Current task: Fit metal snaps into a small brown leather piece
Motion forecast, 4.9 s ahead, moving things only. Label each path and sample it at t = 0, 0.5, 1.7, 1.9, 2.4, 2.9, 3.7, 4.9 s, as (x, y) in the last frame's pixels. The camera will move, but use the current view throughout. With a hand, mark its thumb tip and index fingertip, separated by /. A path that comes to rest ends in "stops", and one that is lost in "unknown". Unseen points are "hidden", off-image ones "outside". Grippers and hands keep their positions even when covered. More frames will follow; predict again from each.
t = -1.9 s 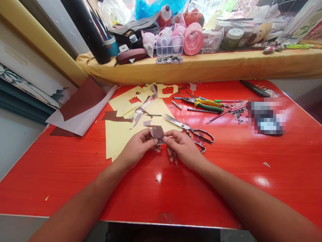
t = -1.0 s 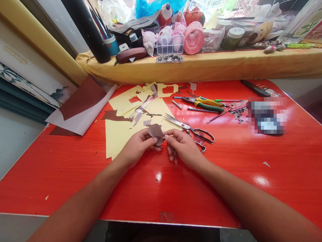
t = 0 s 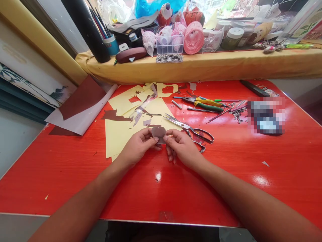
left hand: (161, 137)/(162, 133) (160, 138)/(162, 134) (152, 132)/(159, 130) (152, 133)/(160, 132) (154, 134)/(159, 134) (155, 134)/(159, 134) (153, 133)/(159, 134) (161, 144)/(162, 131)

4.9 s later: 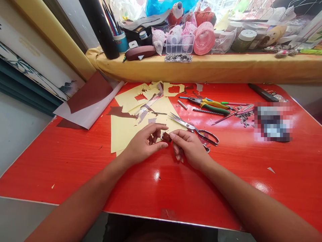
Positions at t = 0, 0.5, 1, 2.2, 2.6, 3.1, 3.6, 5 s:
small brown leather piece: (164, 137) (166, 139) (165, 139) (166, 134) (166, 134) (167, 134) (168, 133) (169, 133)
left hand: (167, 143)/(169, 130) (166, 138)/(167, 137) (164, 137)/(163, 138) (164, 136)/(163, 133) (164, 137)/(163, 132) (165, 138)/(164, 132) (166, 141)/(164, 133) (164, 137)/(162, 135)
right hand: (169, 133)/(168, 140) (167, 136)/(168, 142) (164, 140)/(165, 145) (167, 136)/(168, 140) (165, 137)/(169, 141) (166, 134)/(169, 140) stops

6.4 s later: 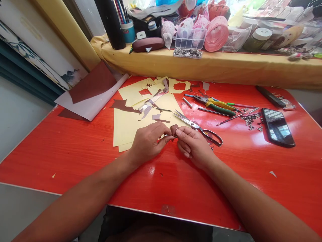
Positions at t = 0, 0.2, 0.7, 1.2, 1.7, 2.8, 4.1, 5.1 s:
right hand: (175, 130)/(177, 137) (175, 130)/(177, 138) (175, 130)/(178, 137) (175, 131)/(176, 135) (174, 131)/(172, 132) (174, 133)/(174, 137) (173, 134)/(173, 136) (174, 133)/(175, 137)

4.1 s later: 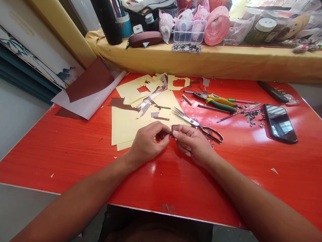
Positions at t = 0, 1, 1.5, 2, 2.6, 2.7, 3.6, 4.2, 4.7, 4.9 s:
small brown leather piece: (175, 129) (176, 128) (176, 128) (176, 128) (176, 128) (176, 129) (173, 137) (170, 140) (169, 134) (171, 137)
left hand: (166, 135)/(169, 135) (171, 134)/(170, 135) (172, 132)/(169, 134) (171, 134)/(170, 135) (171, 134)/(171, 135) (171, 134)/(171, 136) (166, 122)/(167, 125) (172, 130)/(172, 131) (168, 126)/(164, 126) (167, 125)/(167, 125)
right hand: (171, 132)/(172, 134) (173, 130)/(174, 134) (173, 130)/(174, 133) (173, 131)/(175, 135) (174, 129)/(174, 134) (174, 129)/(176, 136) (176, 127)/(175, 141) (176, 128)/(177, 144) (176, 126)/(180, 141) (176, 127)/(177, 139)

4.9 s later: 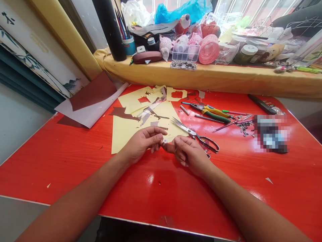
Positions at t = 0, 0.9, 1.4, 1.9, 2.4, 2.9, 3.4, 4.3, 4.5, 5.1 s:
left hand: (166, 135)/(166, 135) (165, 156)/(167, 155) (164, 152)/(163, 155) (164, 152)/(162, 155) (159, 156)/(165, 157) (162, 154)/(166, 157) (165, 154)/(163, 157) (167, 152)/(158, 156) (167, 152)/(159, 156) (168, 151)/(163, 155)
right hand: (174, 137)/(175, 149) (176, 136)/(176, 145) (172, 149)/(168, 151) (172, 152)/(171, 154) (172, 152)/(172, 154) (172, 152)/(171, 155) (171, 152)/(171, 154) stops

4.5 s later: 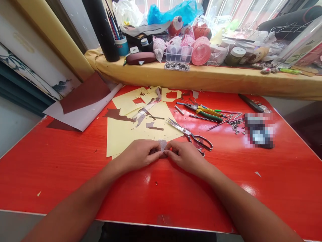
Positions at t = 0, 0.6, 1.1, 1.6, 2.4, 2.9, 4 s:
left hand: (163, 152)/(156, 157) (164, 151)/(160, 156) (162, 150)/(158, 156) (152, 129)/(148, 137) (149, 126)/(146, 133) (154, 131)/(152, 135) (157, 146)/(150, 145)
right hand: (167, 152)/(166, 154) (168, 151)/(167, 152) (166, 146)/(166, 148) (170, 143)/(172, 147) (240, 135)/(237, 141) (235, 136)/(233, 142) (178, 141)/(175, 143)

